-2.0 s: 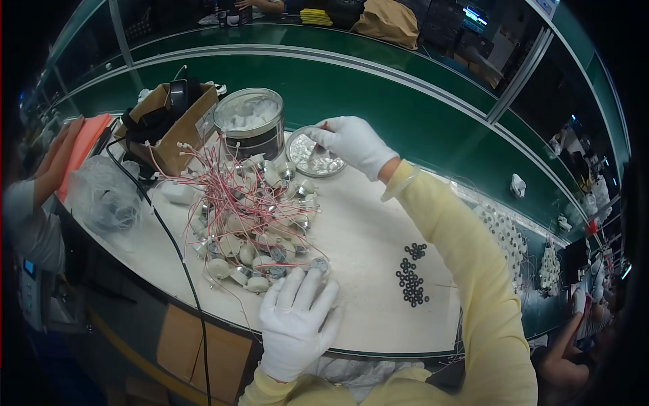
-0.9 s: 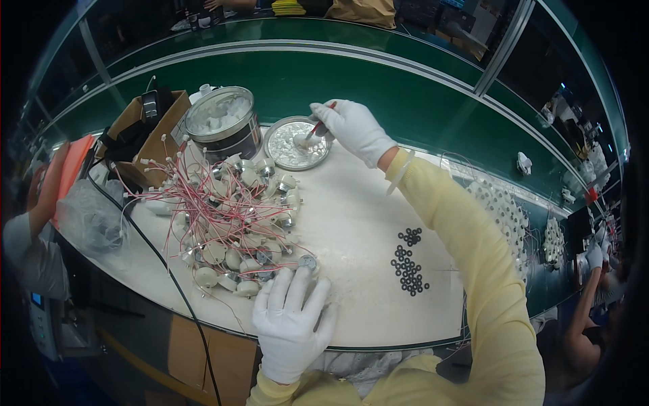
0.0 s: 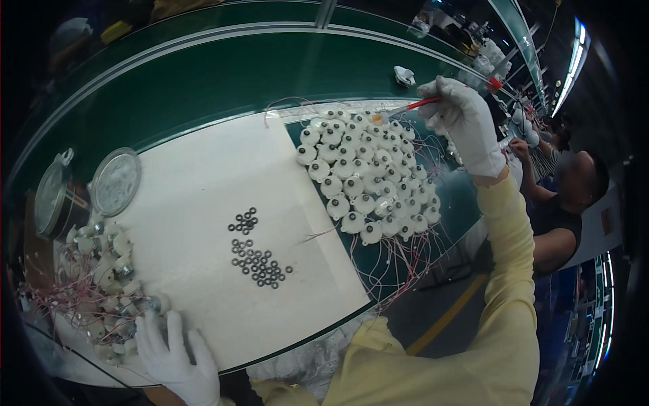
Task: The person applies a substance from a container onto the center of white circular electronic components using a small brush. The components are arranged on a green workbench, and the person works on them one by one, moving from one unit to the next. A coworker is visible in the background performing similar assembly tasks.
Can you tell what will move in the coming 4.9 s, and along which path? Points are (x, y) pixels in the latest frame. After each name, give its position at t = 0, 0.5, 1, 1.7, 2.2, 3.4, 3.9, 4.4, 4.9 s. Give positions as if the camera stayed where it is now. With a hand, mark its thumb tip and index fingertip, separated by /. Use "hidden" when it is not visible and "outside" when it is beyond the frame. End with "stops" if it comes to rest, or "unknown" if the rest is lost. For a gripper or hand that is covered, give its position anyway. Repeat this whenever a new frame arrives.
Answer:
small red-handled brush: (410, 107) (371, 97) (361, 97) (357, 99) (359, 101) (358, 105) (354, 112) (355, 110) (336, 117)
left hand: (186, 340)/(171, 318) (177, 334)/(162, 318) stops
right hand: (443, 79)/(421, 88) (383, 81)/(370, 89) (372, 82)/(361, 91) (365, 83)/(357, 93) (368, 85)/(359, 95) (370, 88)/(358, 99) (365, 96)/(354, 106) (369, 93)/(356, 102) (347, 102)/(335, 111)

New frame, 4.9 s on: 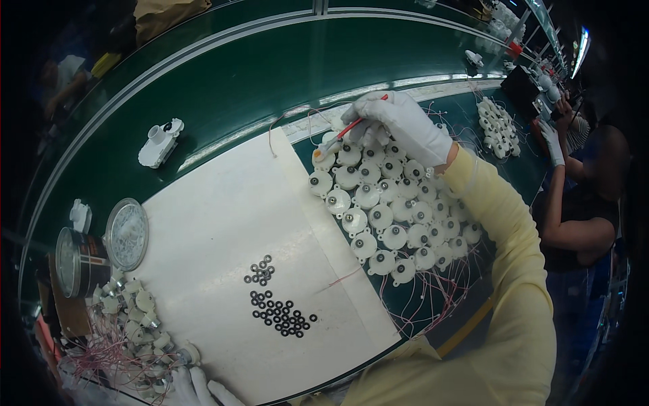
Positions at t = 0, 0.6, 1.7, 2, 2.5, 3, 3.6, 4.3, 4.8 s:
small red-handled brush: (349, 127) (351, 146) (375, 124) (379, 125) (395, 124) (388, 149) (386, 164) (397, 166) (392, 166)
right hand: (360, 107)/(347, 119) (359, 124)/(343, 138) (386, 107)/(371, 118) (390, 109)/(377, 119) (413, 107)/(392, 115) (398, 141)/(381, 145) (411, 168)/(384, 168) (425, 167)/(396, 169) (420, 168)/(392, 168)

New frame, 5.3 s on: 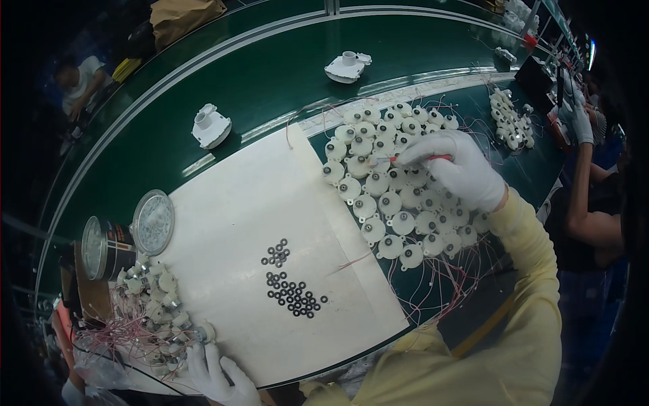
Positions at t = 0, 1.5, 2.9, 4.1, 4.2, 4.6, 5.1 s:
small red-handled brush: (406, 158) (383, 181) (420, 173) (401, 190) (403, 190) (402, 191) (412, 195)
right hand: (436, 161)/(405, 161) (415, 183)/(383, 185) (445, 175)/(420, 172) (415, 189)/(401, 184) (417, 190)/(403, 185) (416, 191)/(402, 185) (426, 199)/(410, 191)

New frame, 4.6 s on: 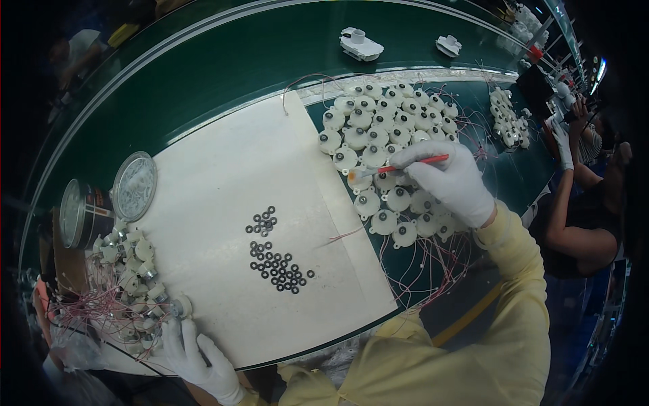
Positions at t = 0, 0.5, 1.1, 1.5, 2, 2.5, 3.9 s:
small red-handled brush: (396, 166) (407, 171) (410, 182) (399, 168) (411, 193) (415, 190) (427, 215)
right hand: (411, 167)/(397, 160) (421, 177)/(406, 166) (429, 182)/(410, 170) (415, 172)/(397, 161) (426, 194)/(410, 187) (432, 193)/(416, 184) (447, 224)/(432, 216)

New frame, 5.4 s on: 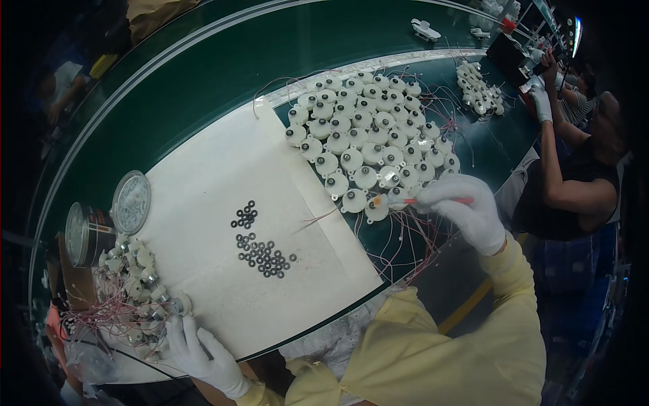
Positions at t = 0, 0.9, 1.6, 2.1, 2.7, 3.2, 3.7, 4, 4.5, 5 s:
small red-handled brush: (422, 201) (427, 208) (416, 173) (422, 168) (386, 156) (391, 160) (387, 161) (386, 172) (388, 174) (389, 138)
right hand: (438, 207)/(424, 199) (442, 212)/(429, 205) (430, 174)/(414, 167) (438, 173)/(421, 165) (401, 159)/(386, 154) (407, 163)/(390, 155) (410, 175)/(388, 168) (415, 187)/(387, 180) (417, 188)/(388, 181) (419, 149)/(392, 144)

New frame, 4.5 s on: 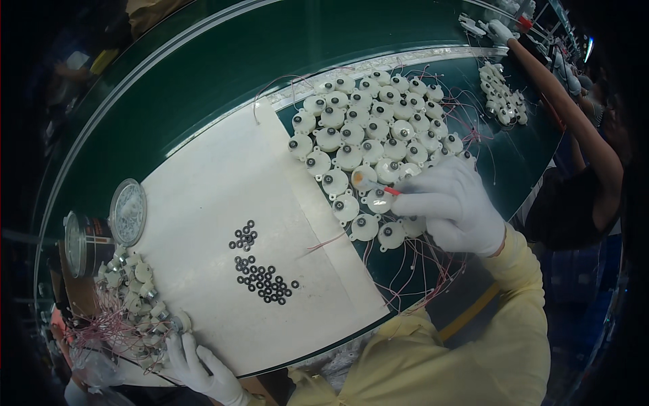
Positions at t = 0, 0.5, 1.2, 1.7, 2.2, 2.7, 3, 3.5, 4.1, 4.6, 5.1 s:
small red-handled brush: (404, 196) (408, 153) (409, 157) (409, 147) (416, 153) (420, 151) (394, 137) (395, 142) (399, 133) (403, 116) (397, 118)
right hand: (434, 213)/(404, 206) (441, 168)/(411, 163) (431, 169)/(407, 164) (444, 163)/(411, 154) (451, 166)/(419, 160) (452, 161)/(421, 158) (428, 149)/(395, 144) (427, 149)/(397, 149) (431, 141)/(400, 136) (430, 126)/(398, 120) (422, 121)/(393, 116)

